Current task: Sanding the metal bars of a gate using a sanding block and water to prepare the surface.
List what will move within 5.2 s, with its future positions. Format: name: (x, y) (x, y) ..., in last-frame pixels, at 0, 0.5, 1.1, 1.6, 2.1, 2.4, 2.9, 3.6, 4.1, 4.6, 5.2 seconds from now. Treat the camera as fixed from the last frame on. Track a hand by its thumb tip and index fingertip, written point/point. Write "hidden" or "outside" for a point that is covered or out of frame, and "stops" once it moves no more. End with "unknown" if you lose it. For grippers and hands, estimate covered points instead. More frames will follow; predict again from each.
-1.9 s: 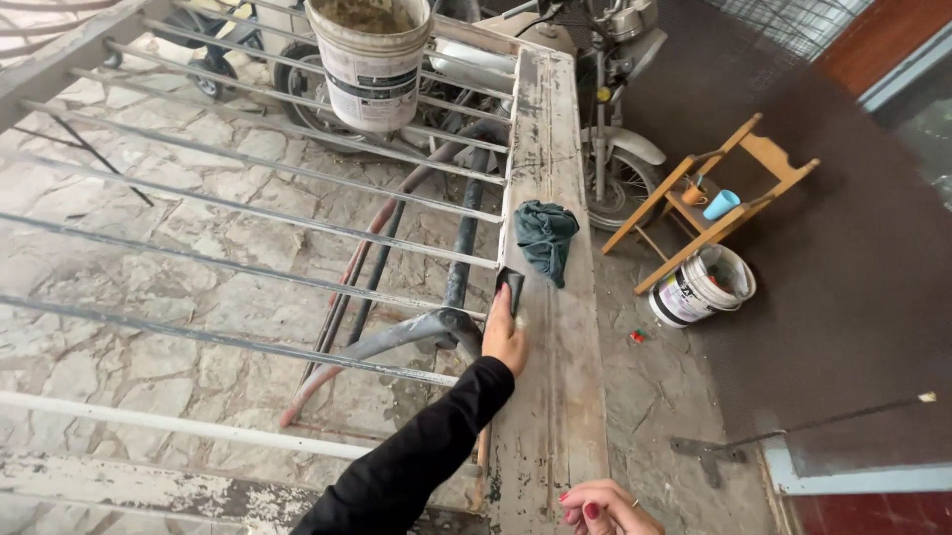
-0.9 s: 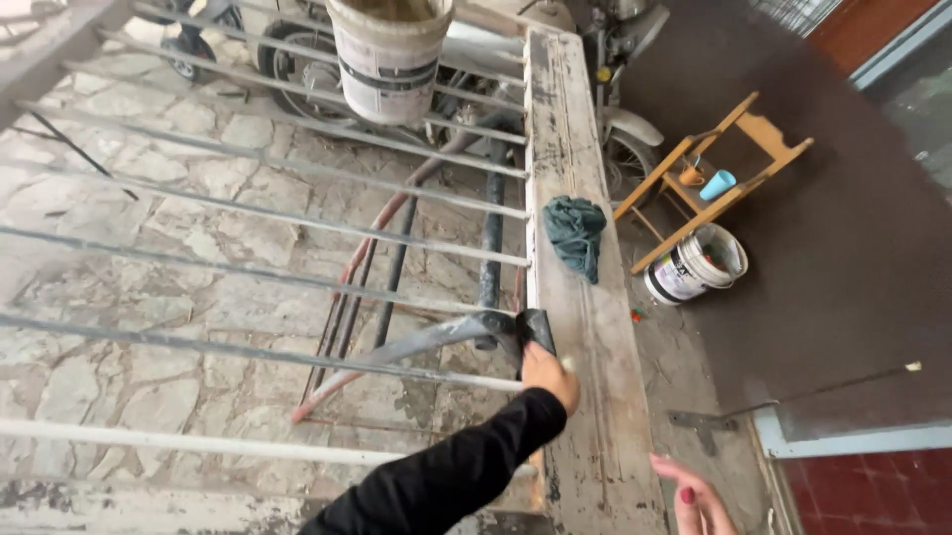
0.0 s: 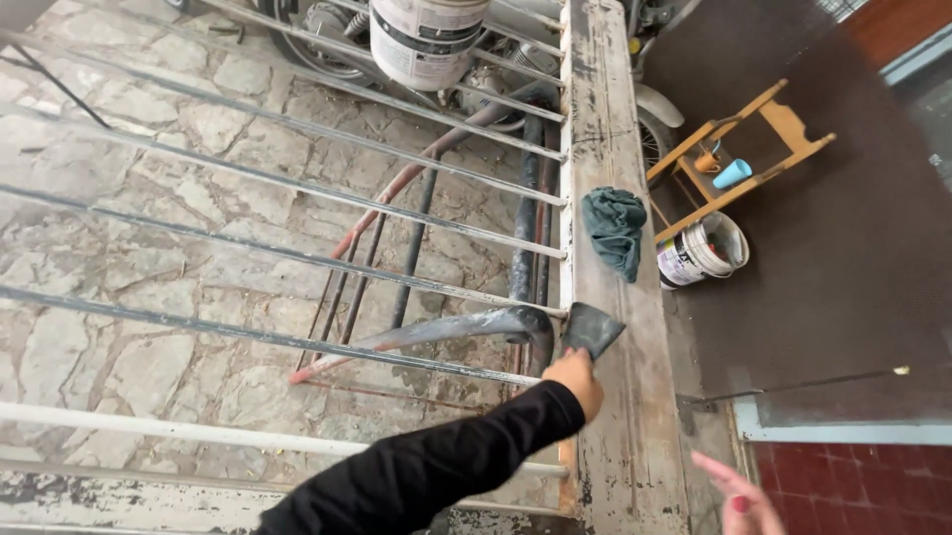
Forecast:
dark gray sandpaper sheet: (589, 333) (605, 304) (621, 321) (580, 332) (580, 328) (585, 330) (580, 337) (579, 326) (579, 326) (584, 326) (591, 333)
left hand: (592, 381)/(581, 362) (587, 344)/(614, 311) (442, 372)/(415, 314) (299, 420)/(263, 379) (293, 435)/(250, 372) (294, 437)/(253, 388) (296, 411)/(244, 381) (287, 404)/(239, 373) (288, 399)/(236, 375) (288, 405)/(245, 380) (295, 423)/(252, 396)
right hand: (751, 499)/(700, 461) (674, 317)/(620, 317) (657, 306)/(649, 298) (565, 384)/(554, 358) (562, 396)/(557, 346) (574, 422)/(562, 353) (566, 432)/(556, 355) (566, 422)/(575, 357) (567, 421)/(584, 363) (563, 420)/(566, 358) (575, 420)/(562, 353)

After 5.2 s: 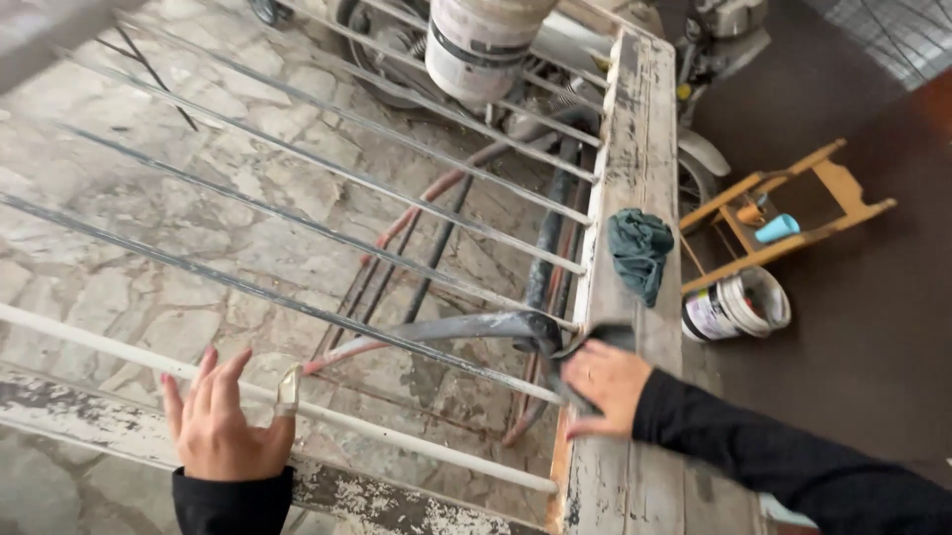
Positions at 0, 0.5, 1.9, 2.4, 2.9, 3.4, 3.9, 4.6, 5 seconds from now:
dark gray sandpaper sheet: (595, 358) (605, 347) (598, 344) (592, 353) (586, 364) (590, 357) (589, 363) (673, 296) (619, 301)
left hand: (283, 391)/(248, 357) (295, 399)/(259, 358) (256, 302)/(258, 278) unknown
right hand: (565, 445)/(562, 376) (569, 443)/(571, 366) (549, 412)/(565, 357) (542, 420)/(564, 359) (558, 431)/(566, 362) (552, 441)/(564, 360) (553, 415)/(563, 371) (715, 260)/(713, 267) (608, 335)/(625, 343)

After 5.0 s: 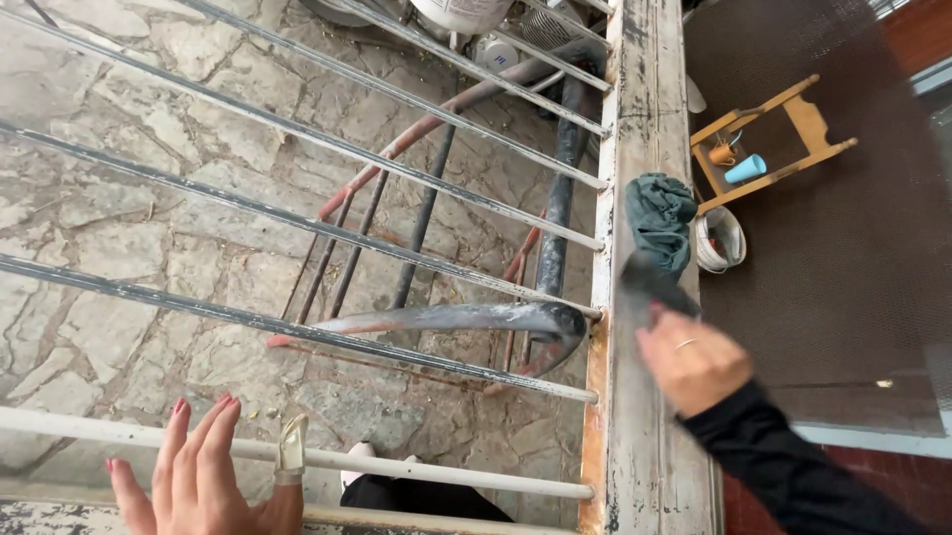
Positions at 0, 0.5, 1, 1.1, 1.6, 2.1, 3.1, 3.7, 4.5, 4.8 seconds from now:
dark gray sandpaper sheet: (656, 293) (631, 324) (630, 322) (633, 332) (691, 353) (630, 380) (633, 339) (629, 307) (630, 305) (625, 332)
left hand: (289, 465)/(233, 411) (288, 471)/(241, 415) (282, 437)/(240, 414) (282, 438)/(242, 414) (282, 470)/(240, 417) (281, 456)/(243, 412) (272, 459)/(243, 412) (270, 448)/(238, 407) (262, 466)/(229, 413) (269, 461)/(231, 414)
right hand: (644, 331)/(663, 340) (572, 386)/(609, 343) (591, 369)/(604, 351) (593, 376)/(610, 373) (759, 347)/(736, 341) (631, 346)/(640, 354) (602, 403)/(592, 364) (610, 357)/(595, 338) (612, 370)/(592, 348) (617, 375)/(596, 356)

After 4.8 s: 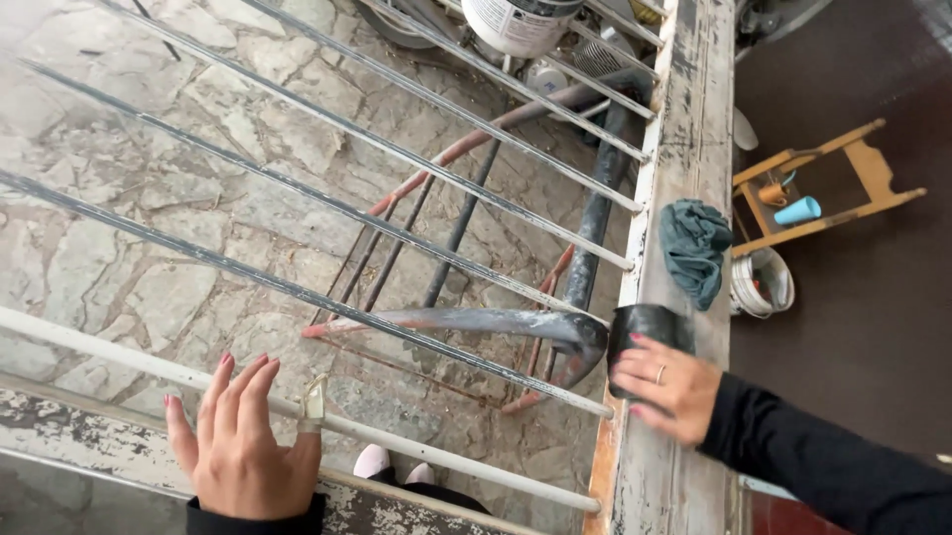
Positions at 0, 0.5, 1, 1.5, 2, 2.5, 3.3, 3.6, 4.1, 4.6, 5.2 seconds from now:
dark gray sandpaper sheet: (650, 345) (655, 346) (656, 327) (655, 314) (656, 330) (655, 335) (652, 339) (651, 319) (650, 295) (662, 312) (655, 339)
right hand: (639, 387)/(618, 366) (641, 390)/(620, 370) (639, 407)/(622, 362) (633, 419)/(618, 379) (633, 417)/(618, 380) (628, 422)/(618, 382) (629, 411)/(619, 376) (637, 389)/(620, 350) (635, 359)/(624, 324) (639, 364)/(625, 344) (618, 413)/(605, 372)

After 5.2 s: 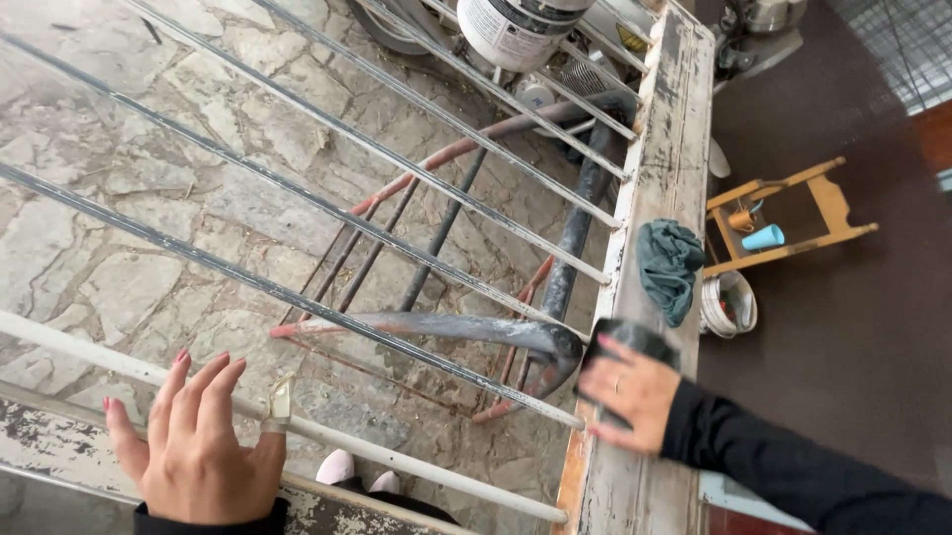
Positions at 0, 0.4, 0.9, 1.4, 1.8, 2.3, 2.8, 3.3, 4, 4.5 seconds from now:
dark gray sandpaper sheet: (628, 357) (622, 368) (635, 358) (630, 353) (624, 370) (625, 370) (629, 371) (630, 356) (626, 364) (618, 375)
right hand: (588, 429)/(578, 387) (572, 465)/(575, 388) (578, 456)/(582, 380) (581, 464)/(584, 381) (581, 475)/(579, 400) (572, 476)/(579, 398) (569, 480)/(581, 398) (574, 483)/(584, 390) (595, 452)/(588, 378) (589, 462)/(581, 403)

